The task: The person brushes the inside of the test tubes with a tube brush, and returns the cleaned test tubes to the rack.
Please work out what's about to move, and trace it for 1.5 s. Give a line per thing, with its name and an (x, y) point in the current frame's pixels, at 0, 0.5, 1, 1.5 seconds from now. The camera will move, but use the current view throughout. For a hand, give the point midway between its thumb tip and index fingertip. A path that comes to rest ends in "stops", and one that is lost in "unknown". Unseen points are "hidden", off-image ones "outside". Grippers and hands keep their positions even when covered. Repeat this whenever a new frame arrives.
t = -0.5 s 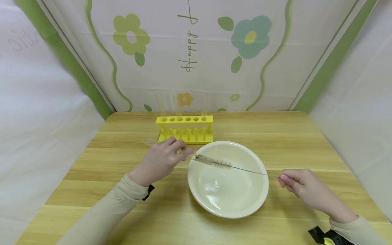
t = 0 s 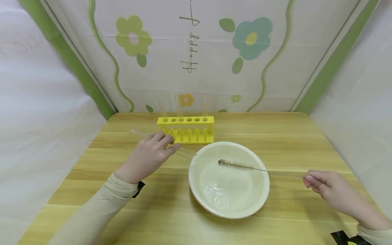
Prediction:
clear glass test tube: (164, 144) (176, 142) (183, 110) (191, 99)
left hand: (173, 146) (190, 155) (191, 109) (194, 92)

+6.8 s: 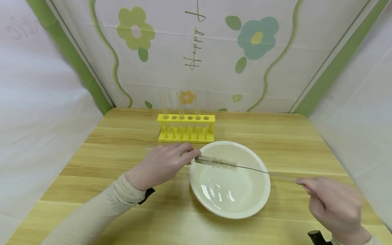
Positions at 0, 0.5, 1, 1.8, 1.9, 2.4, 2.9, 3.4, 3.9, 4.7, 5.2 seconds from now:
wire tube brush: hidden (237, 167) (221, 167) (219, 171) (219, 171) (218, 173) (221, 170) (224, 170) (231, 171) (236, 173) (235, 171)
clear glass test tube: (182, 155) (186, 155) (191, 157) (203, 166) (203, 167) (203, 170) (196, 165) (191, 162) (190, 161) (187, 161) (184, 160)
left hand: (194, 158) (198, 157) (207, 161) (217, 168) (218, 170) (218, 173) (211, 170) (206, 168) (204, 167) (201, 166) (197, 164)

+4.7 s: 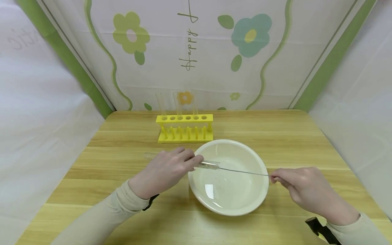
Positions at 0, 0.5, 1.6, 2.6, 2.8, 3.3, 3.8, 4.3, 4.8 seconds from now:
wire tube brush: (232, 170) (230, 168) (221, 173) (205, 166) (204, 165) (209, 163) (219, 163) (229, 163) (233, 165)
clear glass test tube: (183, 161) (180, 159) (182, 166) (193, 164) (193, 164) (192, 161) (180, 155) (176, 152) (175, 152)
left hand: (196, 165) (193, 163) (195, 169) (207, 163) (207, 163) (204, 159) (198, 157) (195, 154) (193, 156)
right hand: (275, 181) (275, 179) (270, 180) (247, 178) (247, 177) (252, 178) (265, 180) (276, 179) (280, 182)

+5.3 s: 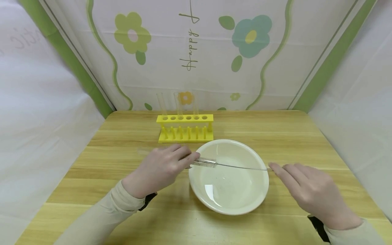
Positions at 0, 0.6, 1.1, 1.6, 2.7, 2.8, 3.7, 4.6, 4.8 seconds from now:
wire tube brush: (232, 166) (232, 171) (215, 168) (206, 163) (215, 161) (218, 161) (236, 164) (260, 169) (266, 174)
clear glass test tube: (176, 157) (179, 158) (189, 158) (194, 160) (187, 152) (187, 152) (182, 148) (171, 139) (170, 136)
left hand: (194, 160) (197, 162) (205, 161) (208, 159) (202, 152) (202, 152) (198, 151) (185, 143) (184, 142)
right hand: (282, 168) (281, 174) (264, 173) (251, 170) (260, 179) (263, 179) (280, 182) (307, 186) (312, 189)

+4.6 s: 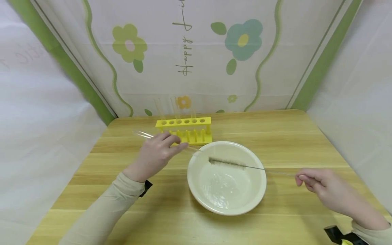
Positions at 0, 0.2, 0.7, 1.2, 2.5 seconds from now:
wire tube brush: (256, 168) (262, 173) (258, 176) (256, 174) (249, 177)
clear glass test tube: (167, 142) (167, 139) (179, 133) (196, 102) (201, 116)
left hand: (181, 146) (180, 145) (195, 139) (199, 96) (202, 107)
right hand: (302, 183) (307, 187) (302, 189) (300, 188) (289, 189)

